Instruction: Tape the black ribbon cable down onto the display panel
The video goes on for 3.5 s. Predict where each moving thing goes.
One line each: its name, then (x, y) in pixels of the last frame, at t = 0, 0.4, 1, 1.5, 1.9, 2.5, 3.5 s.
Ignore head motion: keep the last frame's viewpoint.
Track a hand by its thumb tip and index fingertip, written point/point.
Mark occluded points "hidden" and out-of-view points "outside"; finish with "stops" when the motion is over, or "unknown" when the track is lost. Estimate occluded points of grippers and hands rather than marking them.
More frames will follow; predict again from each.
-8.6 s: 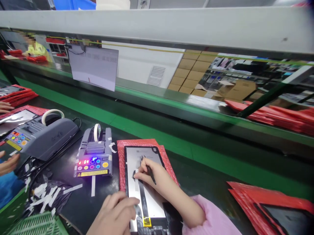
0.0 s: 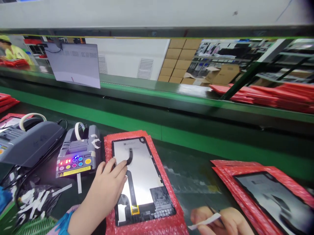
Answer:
black tweezers: hidden (216, 215) (144, 169) (142, 169) (139, 170) (137, 162) (133, 154)
white tape strip: hidden (180, 198) (124, 171) (123, 167) (123, 167) hidden hidden
left hand: (123, 175)/(128, 170) (121, 176)/(127, 171) (117, 174)/(123, 167) (114, 175)/(121, 168) (116, 177)/(124, 168) (117, 176)/(122, 165) (119, 181)/(125, 182)

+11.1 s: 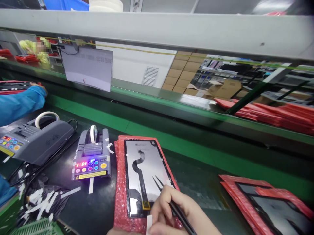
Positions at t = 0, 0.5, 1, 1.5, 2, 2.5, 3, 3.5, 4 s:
black tweezers: hidden (167, 186) (155, 161) (150, 160) (144, 154) (153, 150) (151, 155) (146, 170) hidden
white tape strip: hidden (137, 200) (139, 168) (136, 164) (135, 166) stops

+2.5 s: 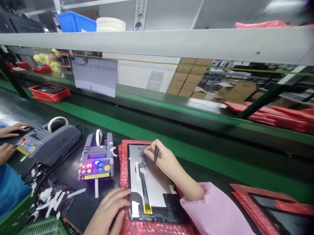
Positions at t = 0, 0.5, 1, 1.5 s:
black tweezers: (156, 155) (154, 159) (149, 174) hidden
left hand: (121, 210)/(131, 207) (115, 206)/(126, 206) (116, 205)/(126, 205) (124, 188)/(120, 174)
right hand: (145, 151)/(155, 152) (146, 156)/(151, 158) (150, 171)/(143, 176) (165, 167)/(171, 172)

